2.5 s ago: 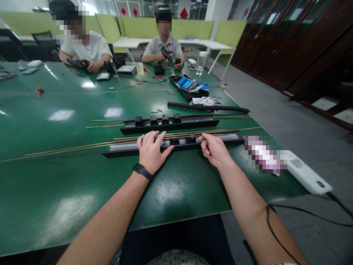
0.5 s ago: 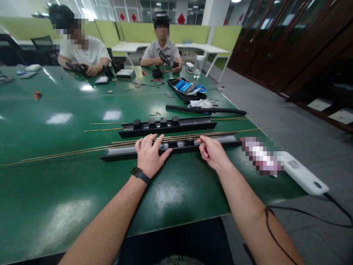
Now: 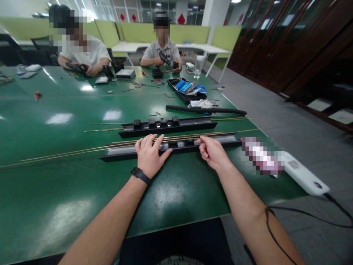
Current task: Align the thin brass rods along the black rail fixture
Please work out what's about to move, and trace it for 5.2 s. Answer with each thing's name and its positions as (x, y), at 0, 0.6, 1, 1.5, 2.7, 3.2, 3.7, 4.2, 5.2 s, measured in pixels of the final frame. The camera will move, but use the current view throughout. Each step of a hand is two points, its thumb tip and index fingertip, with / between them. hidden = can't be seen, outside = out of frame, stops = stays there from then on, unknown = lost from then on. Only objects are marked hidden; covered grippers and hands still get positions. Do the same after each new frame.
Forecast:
right hand: (200, 136)/(198, 141) (200, 136)/(199, 141) (200, 136)/(199, 141) (200, 136)/(198, 141) (200, 136)/(199, 141) (200, 136)/(199, 141) (203, 136)/(202, 141) (209, 136)/(209, 139) (206, 135)/(205, 139)

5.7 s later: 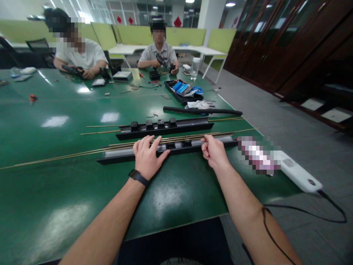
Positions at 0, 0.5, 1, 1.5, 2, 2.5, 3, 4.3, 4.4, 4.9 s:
bunch of thin brass rods: (127, 146) (127, 146) (128, 146) (128, 146) (129, 146) (129, 145) (130, 145) (132, 145) stops

